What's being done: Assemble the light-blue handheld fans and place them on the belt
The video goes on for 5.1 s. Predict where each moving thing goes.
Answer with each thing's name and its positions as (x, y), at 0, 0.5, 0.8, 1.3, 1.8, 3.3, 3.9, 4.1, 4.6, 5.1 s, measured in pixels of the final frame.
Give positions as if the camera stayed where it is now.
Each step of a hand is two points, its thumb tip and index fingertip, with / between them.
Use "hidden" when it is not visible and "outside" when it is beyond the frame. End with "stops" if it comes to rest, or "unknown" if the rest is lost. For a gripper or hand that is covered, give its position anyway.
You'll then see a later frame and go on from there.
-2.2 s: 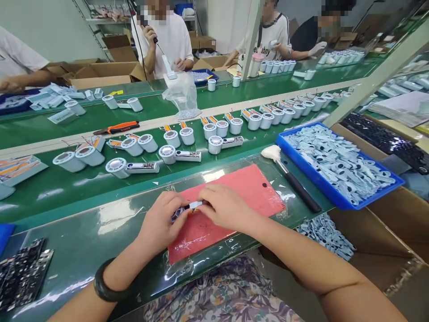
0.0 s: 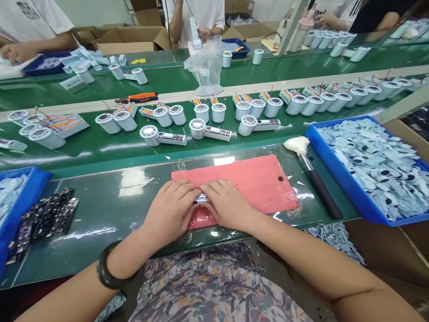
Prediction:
light-blue handheld fan: (198, 197) (201, 189) (220, 175) (217, 174) (217, 177) (147, 137) stops
light-blue handheld fan: (10, 145) (10, 145) (10, 145) (10, 145) (10, 145) (6, 131) (141, 191) (206, 192) (218, 187) (207, 188)
mallet with white wrapped head: (311, 174) (311, 174) (319, 168) (251, 192) (267, 186) hidden (322, 181) stops
light-blue handle cover: (201, 197) (201, 191) (221, 174) (215, 174) (219, 176) (150, 136) stops
light-blue handle cover: hidden hidden hidden hidden hidden hidden (257, 170) (239, 171) (249, 173) (219, 184)
left hand: (194, 200)/(202, 193) (192, 194)/(199, 185) (215, 182)/(218, 169) (218, 180)/(213, 174) (210, 183)/(210, 177) (6, 125)/(28, 134) (182, 190)/(189, 183) (219, 195)/(224, 188) (207, 188)/(207, 183) (211, 186)/(214, 186)
right hand: (204, 202)/(200, 189) (275, 173)/(276, 158) (323, 181)/(320, 176) (269, 211)/(255, 188) (282, 208)/(269, 187) unknown

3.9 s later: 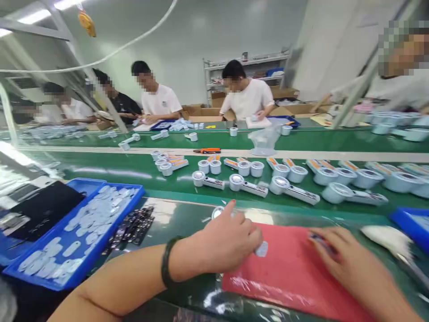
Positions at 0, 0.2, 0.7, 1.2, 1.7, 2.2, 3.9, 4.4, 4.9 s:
light-blue handheld fan: (238, 229) (274, 246) (284, 247) (280, 244) (286, 265) (289, 271) (172, 166) stops
pair of fans with orange batteries: (172, 165) (172, 165) (172, 165) (172, 165) (172, 165) (172, 165) (172, 165) (172, 165) (195, 161)
light-blue handle cover: (322, 241) (295, 234) (309, 241) (273, 243) (271, 260) (271, 261) hidden hidden hidden
left hand: (241, 236)/(247, 231) (274, 257)/(281, 251) (260, 243)/(260, 237) (269, 242)/(271, 244) (266, 261)/(273, 256) (264, 260)/(272, 259) (190, 162)/(186, 157) (196, 168)/(195, 157) (193, 171)/(195, 158)
right hand: (307, 238)/(299, 231) (298, 241)/(289, 233) (313, 247)/(307, 244) (281, 247)/(276, 248) (278, 269)/(266, 248) (277, 267)/(265, 250) (236, 243)/(223, 240) unknown

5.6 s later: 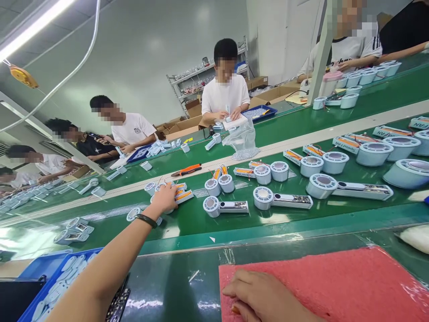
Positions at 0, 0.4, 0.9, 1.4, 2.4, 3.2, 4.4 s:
pair of fans with orange batteries: (176, 196) (181, 200) (149, 317) (138, 298) stops
pair of fans with orange batteries: (154, 187) (154, 187) (154, 187) (154, 187) hidden (193, 189) (168, 301)
left hand: (177, 205)/(175, 193) (184, 208)/(185, 195) (144, 317)/outside (115, 292)/(159, 290) unknown

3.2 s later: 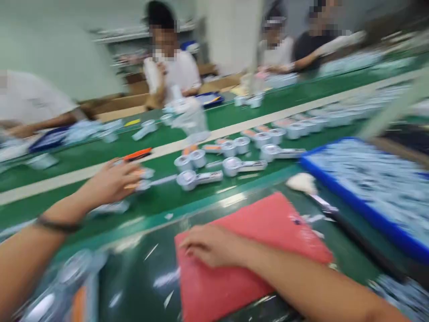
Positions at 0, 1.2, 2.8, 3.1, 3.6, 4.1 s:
light-blue handheld fan: hidden outside outside outside (28, 257) (115, 224)
light-blue handheld fan: hidden outside outside outside (14, 274) (109, 237)
pair of fans with orange batteries: (136, 179) outside stops
left hand: (167, 169)/(163, 166) (35, 299)/(57, 266) outside unknown
right hand: (186, 255)/(177, 258) (191, 242)/(184, 246) (192, 237)/(184, 229) (191, 243)/(182, 238) (185, 245)/(182, 236) (205, 211)/(201, 198)

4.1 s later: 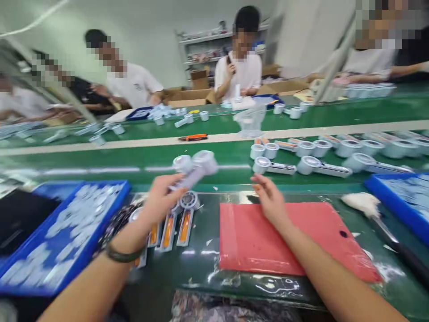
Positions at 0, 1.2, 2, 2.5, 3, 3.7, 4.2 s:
light-blue handheld fan: (198, 170) (271, 215) (271, 215) (270, 221) (271, 223) (287, 222) (294, 222)
light-blue handheld fan: (190, 178) (243, 215) stops
pair of fans with orange batteries: (264, 148) (264, 148) (256, 139) (209, 182) (207, 214) (218, 222) hidden
left hand: (200, 199)/(198, 186) (260, 133)/(271, 135) (249, 142)/(254, 135) (215, 199)/(199, 184) (210, 225)/(191, 210) (277, 249)/(271, 231) (290, 217)/(294, 219)
right hand: (254, 187)/(251, 178) (284, 189)/(275, 184) (283, 191)/(273, 186) (286, 193)/(274, 189) (288, 192)/(274, 190) (270, 180)/(263, 179) (358, 196)/(345, 188)

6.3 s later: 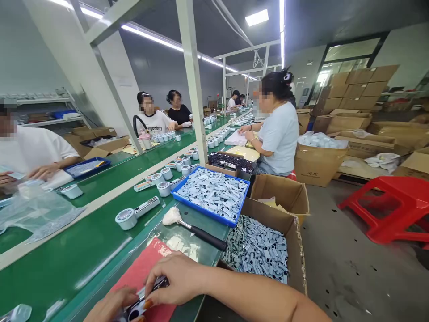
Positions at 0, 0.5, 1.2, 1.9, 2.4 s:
light-blue handheld fan: (139, 306) (136, 312) (87, 256) (80, 238) (80, 238)
light-blue handheld fan: outside outside outside outside (124, 319)
light-blue handle cover: (142, 302) (140, 305) (90, 256) (85, 241) (85, 241)
light-blue handle cover: hidden hidden hidden (185, 199) (167, 274)
right hand: (146, 309)/(142, 297) (149, 310)/(136, 292) (186, 247)/(177, 240) (187, 196)/(182, 198) (161, 288)/(160, 265)

